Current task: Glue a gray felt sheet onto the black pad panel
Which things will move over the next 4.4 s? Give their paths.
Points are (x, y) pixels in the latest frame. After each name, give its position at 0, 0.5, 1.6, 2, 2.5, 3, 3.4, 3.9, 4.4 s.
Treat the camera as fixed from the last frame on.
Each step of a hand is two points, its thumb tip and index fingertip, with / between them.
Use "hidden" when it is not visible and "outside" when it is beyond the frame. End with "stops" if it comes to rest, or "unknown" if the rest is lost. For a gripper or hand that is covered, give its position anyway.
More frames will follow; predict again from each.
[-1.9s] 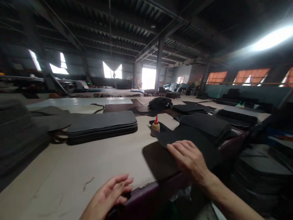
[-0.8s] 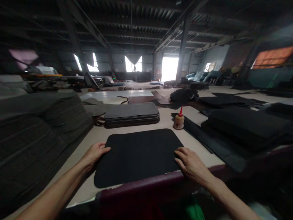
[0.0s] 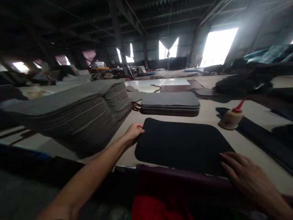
glue bottle with red nozzle: (231, 118) (231, 118) (229, 114) (192, 122) (161, 137) (154, 137) (150, 128) (154, 117) (151, 124)
left hand: (146, 132)/(145, 129) (145, 129)/(143, 125) (176, 165)/(180, 152) (185, 170)/(181, 153) (192, 183)/(182, 156) (191, 185)/(182, 159) (192, 184)/(183, 156) stops
right hand: (225, 166)/(218, 156) (219, 159)/(214, 151) (223, 119)/(229, 118) (192, 130)/(194, 120) (162, 138)/(163, 128) (156, 140)/(154, 131) (153, 131)/(150, 124) (156, 118)/(154, 113) (152, 125)/(152, 118)

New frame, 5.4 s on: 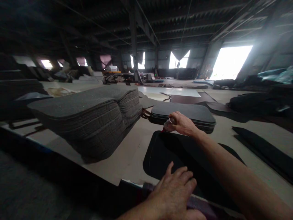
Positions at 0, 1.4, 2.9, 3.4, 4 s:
glue bottle with red nozzle: (169, 125) (282, 162) (289, 171) outside (263, 205)
left hand: outside/(200, 183) (202, 212)/(197, 181) (200, 210)/(196, 181) (201, 210)/(196, 180) (158, 162)/(161, 156)
right hand: (171, 125)/(169, 119) (284, 163)/(278, 152) (292, 172)/(292, 161) outside (267, 210)/(258, 189)

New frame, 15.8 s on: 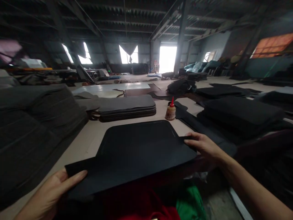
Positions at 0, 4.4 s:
long black fabric strip: (135, 164) (141, 157)
left hand: (92, 173)/(75, 174) (93, 157)/(95, 157)

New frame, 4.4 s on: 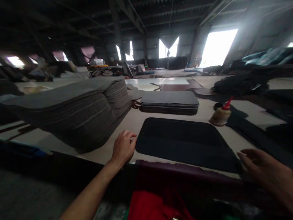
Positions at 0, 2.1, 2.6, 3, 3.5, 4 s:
glue bottle with red nozzle: (221, 115) (192, 125) (168, 137) (157, 138) (151, 134) (148, 132)
left hand: (137, 137)/(138, 138) (142, 153)/(144, 146) (141, 149)/(139, 133) (141, 150)/(140, 134) (141, 149)/(142, 137) (141, 149)/(141, 137)
right hand: (239, 153)/(240, 153) (193, 133)/(193, 122) (170, 138)/(171, 131) (158, 139)/(159, 133) (152, 134)/(154, 129) (149, 131)/(152, 128)

